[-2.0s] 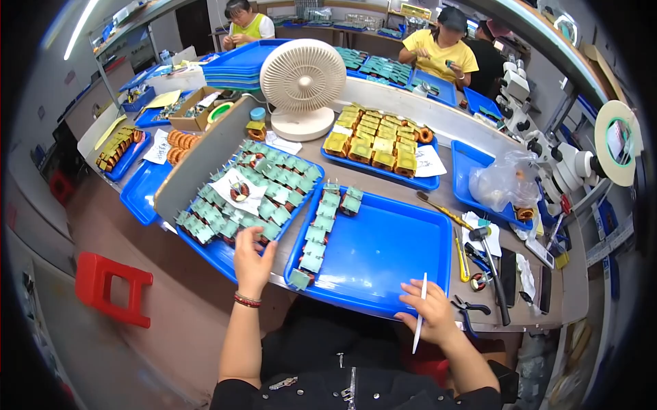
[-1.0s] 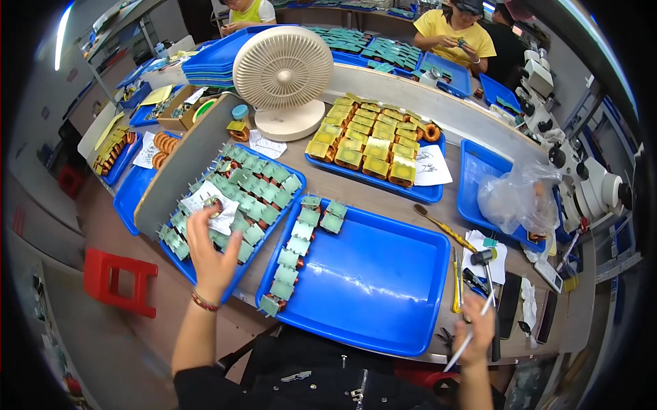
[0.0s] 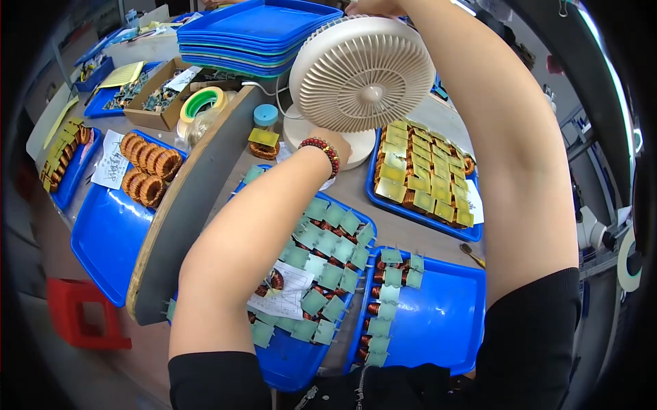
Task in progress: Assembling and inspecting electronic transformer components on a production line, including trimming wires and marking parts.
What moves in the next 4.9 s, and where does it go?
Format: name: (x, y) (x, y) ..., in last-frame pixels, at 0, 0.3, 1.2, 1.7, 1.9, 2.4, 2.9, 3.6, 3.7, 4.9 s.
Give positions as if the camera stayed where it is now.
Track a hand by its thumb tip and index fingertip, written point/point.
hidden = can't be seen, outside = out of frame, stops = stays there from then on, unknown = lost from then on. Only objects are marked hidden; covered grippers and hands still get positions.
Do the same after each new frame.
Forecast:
white desk fan: (357, 92) (357, 91) (349, 89) (354, 95) (354, 95) (354, 95) (354, 95) (326, 86) (322, 85) (337, 83)
white pen-like tool: hidden hidden (423, 16) hidden hidden hidden outside (483, 383) (483, 381) (485, 375)
left hand: (341, 153)/(342, 152) (333, 157)/(345, 153) (327, 163)/(347, 151) (304, 253)/(335, 219) (347, 371)/(378, 348) (468, 396)/(486, 383) (336, 407)/(335, 395) (321, 137)/(316, 137) (324, 131)/(316, 127) (328, 102)/(301, 112)
right hand: (354, 19)/(362, 18) (352, 24)/(358, 21) (429, 22)/(435, 12) unknown

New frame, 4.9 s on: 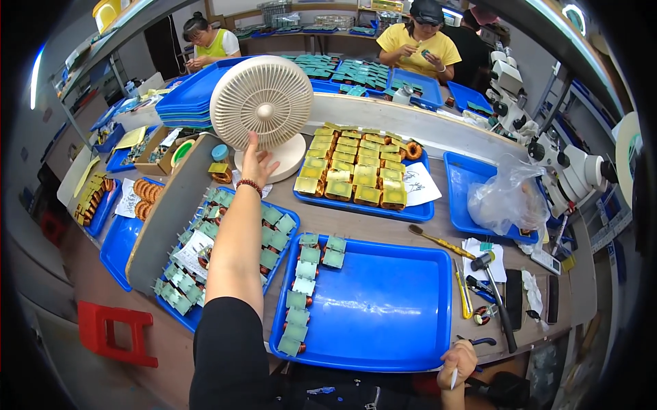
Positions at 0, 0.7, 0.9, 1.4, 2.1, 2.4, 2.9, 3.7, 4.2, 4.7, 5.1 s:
white pen-like tool: (456, 371) (454, 385) (444, 394) outside outside outside (387, 391) outside (391, 407) (392, 408) (390, 400)
copper coil with green base plate: (207, 298) (207, 298) (207, 298) (207, 298) (197, 295) (309, 389) (360, 401) (364, 395) (359, 400) (359, 400) (355, 396)
left hand: (252, 131)/(253, 144) (220, 287)/(213, 258) (232, 326)/(223, 306) (229, 311)/(213, 300) (205, 296)/(192, 295) (300, 391)/(292, 371) (349, 404)/(352, 384) (358, 401)/(359, 365) (340, 400)/(350, 364) (352, 404)/(357, 373) (354, 401)/(353, 375)
right hand: (452, 352)/(446, 360) (447, 369)/(439, 368) (436, 380)/(429, 378) (432, 405)/(422, 394) outside/(419, 405) (384, 408)/(395, 390) (352, 409)/(359, 382) (354, 403)/(377, 383) outside/(366, 385) (358, 407)/(367, 388) (356, 402)/(365, 383)

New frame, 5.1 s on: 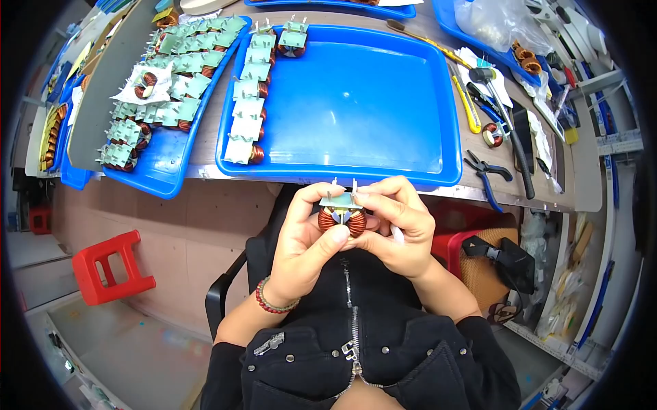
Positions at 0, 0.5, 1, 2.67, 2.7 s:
white pen-like tool: (397, 233) (371, 192) (300, 70) (407, 235) (394, 240)
copper coil with green base plate: (342, 214) (326, 209) (299, 60) (277, 45) (277, 45)
copper coil with green base plate: (123, 157) (123, 157) (123, 157) (154, 209) (165, 198)
left hand: (343, 233)/(336, 189) (331, 223)/(306, 168) (245, 169)/(219, 135) (147, 198)/(138, 192) (155, 199)/(147, 192)
right hand: (347, 242)/(355, 198) (330, 221)/(324, 162) (296, 74)/(300, 58) (397, 177)/(376, 158) (378, 184)/(354, 169)

